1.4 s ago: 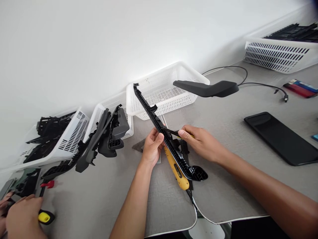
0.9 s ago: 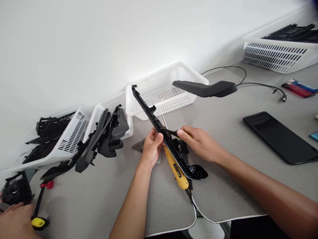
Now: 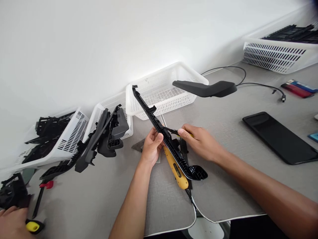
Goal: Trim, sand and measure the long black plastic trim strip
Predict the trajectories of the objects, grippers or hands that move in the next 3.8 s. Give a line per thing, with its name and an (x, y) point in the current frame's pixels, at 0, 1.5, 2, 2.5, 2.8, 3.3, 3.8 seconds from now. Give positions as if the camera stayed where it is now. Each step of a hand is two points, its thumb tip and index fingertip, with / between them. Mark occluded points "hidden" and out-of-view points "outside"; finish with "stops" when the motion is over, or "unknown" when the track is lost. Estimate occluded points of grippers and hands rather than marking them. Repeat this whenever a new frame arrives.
long black plastic trim strip: (165, 136) (164, 141) (161, 144) stops
yellow utility knife: (185, 134) (186, 137) (185, 139) (182, 145) stops
left hand: (163, 133)/(163, 127) (155, 128)/(165, 127) stops
right hand: (177, 128)/(187, 139) (174, 134)/(183, 141) (174, 137)/(184, 142) (172, 147)/(182, 150) (172, 144)/(183, 148) (173, 146)/(183, 149) (172, 143)/(182, 148)

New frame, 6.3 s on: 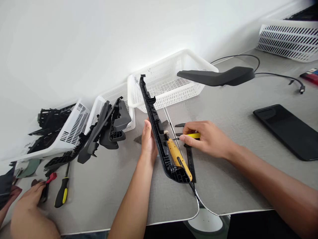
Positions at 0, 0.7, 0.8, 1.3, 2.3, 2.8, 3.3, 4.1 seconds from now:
long black plastic trim strip: (157, 131) (159, 129) (159, 129) (159, 124) (158, 126) (157, 127) (158, 131) (155, 130)
yellow utility knife: (189, 136) (188, 135) (188, 135) (193, 132) (191, 139) (189, 142) (188, 142) (190, 145)
left hand: (145, 117)/(157, 123) (147, 119)/(154, 115) (147, 120)/(154, 115) (149, 117)/(156, 115) (146, 117)/(156, 115) (145, 116)/(157, 115) (145, 115)/(159, 115) (140, 117)/(155, 116)
right hand: (177, 137)/(188, 141) (177, 133)/(188, 141) (178, 131)/(189, 140) (181, 129)/(194, 138) (180, 138)/(194, 142) (178, 144)/(190, 146) (177, 144)/(190, 147) (179, 147)/(191, 149)

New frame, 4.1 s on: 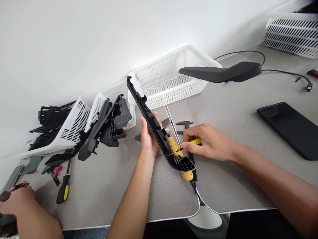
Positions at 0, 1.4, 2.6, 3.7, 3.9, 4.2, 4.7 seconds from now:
long black plastic trim strip: (156, 128) (155, 123) (160, 129) (163, 128) (163, 128) (162, 128) (159, 129)
yellow utility knife: (191, 143) (201, 129) (183, 150) (182, 151) (182, 150) (182, 150) (187, 158)
left hand: (141, 115)/(155, 114) (139, 114)/(149, 112) (153, 114)/(169, 118) (156, 115)/(174, 118) (156, 116)/(174, 117) (156, 114)/(173, 117) (150, 114)/(167, 115)
right hand: (179, 146)/(192, 148) (190, 127)/(206, 134) (174, 155)/(187, 150) (174, 159)/(187, 153) (174, 156)/(185, 151) (175, 156)/(186, 151) (177, 163)/(190, 159)

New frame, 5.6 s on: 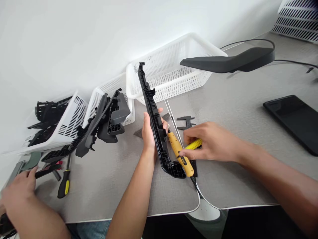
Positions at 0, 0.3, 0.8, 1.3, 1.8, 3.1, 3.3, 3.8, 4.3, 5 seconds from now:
long black plastic trim strip: (156, 124) (156, 124) (157, 124) (158, 109) (158, 106) (155, 104) stops
yellow utility knife: (189, 147) (188, 145) (188, 137) (188, 127) (195, 133) (196, 140) (196, 144) (197, 140) (193, 136) (197, 133)
left hand: (144, 108)/(163, 109) (145, 108)/(163, 110) (145, 109)/(163, 110) (152, 108)/(169, 108) (155, 109)/(168, 109) (151, 110)/(165, 108) stops
right hand: (179, 153)/(195, 148) (177, 147)/(193, 144) (179, 139)/(190, 141) (180, 129)/(189, 131) (184, 133)/(196, 140) (187, 145)/(201, 147) (188, 149)/(203, 149) (187, 145)/(200, 147) (183, 139)/(197, 143) (183, 135)/(202, 142)

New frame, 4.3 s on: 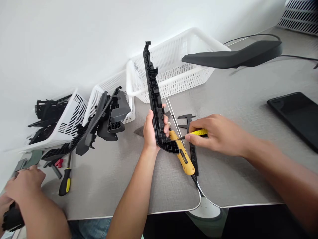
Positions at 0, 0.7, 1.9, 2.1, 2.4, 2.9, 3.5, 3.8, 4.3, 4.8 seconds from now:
long black plastic trim strip: (155, 102) (156, 102) (159, 103) (159, 99) (148, 90) (141, 160) (182, 163) (177, 163) (179, 162) (179, 162)
yellow utility knife: (194, 134) (198, 131) (193, 131) (197, 112) (208, 99) (199, 109) (204, 107) (205, 112) stops
left hand: (151, 106)/(165, 105) (151, 106)/(165, 105) (156, 107)/(168, 107) (158, 109)/(171, 105) (171, 118)/(170, 101) (202, 137)/(178, 123) (197, 133)/(181, 117) (187, 130)/(174, 117) (191, 134)/(180, 117) (189, 133)/(180, 118)
right hand: (184, 137)/(198, 141) (184, 133)/(204, 140) (182, 132)/(190, 138) (191, 114)/(198, 125) (204, 98)/(209, 113) (190, 110)/(191, 114) (196, 106)/(206, 115) (198, 113)/(219, 116) stops

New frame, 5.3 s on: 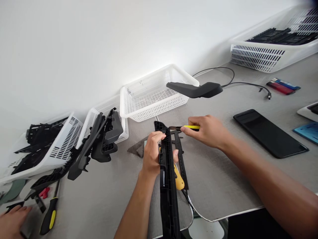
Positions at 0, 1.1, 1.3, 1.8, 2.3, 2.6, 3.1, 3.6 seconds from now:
yellow utility knife: (187, 127) (186, 130) (186, 132) (186, 129) (185, 132) (187, 130) (188, 132) (184, 139)
right hand: (181, 129)/(199, 131) (181, 132)/(199, 132) (181, 134)/(199, 133) (180, 132)/(198, 132) (180, 132)/(198, 133) (181, 130)/(198, 132) (180, 135)/(198, 134) (179, 141)/(196, 139)

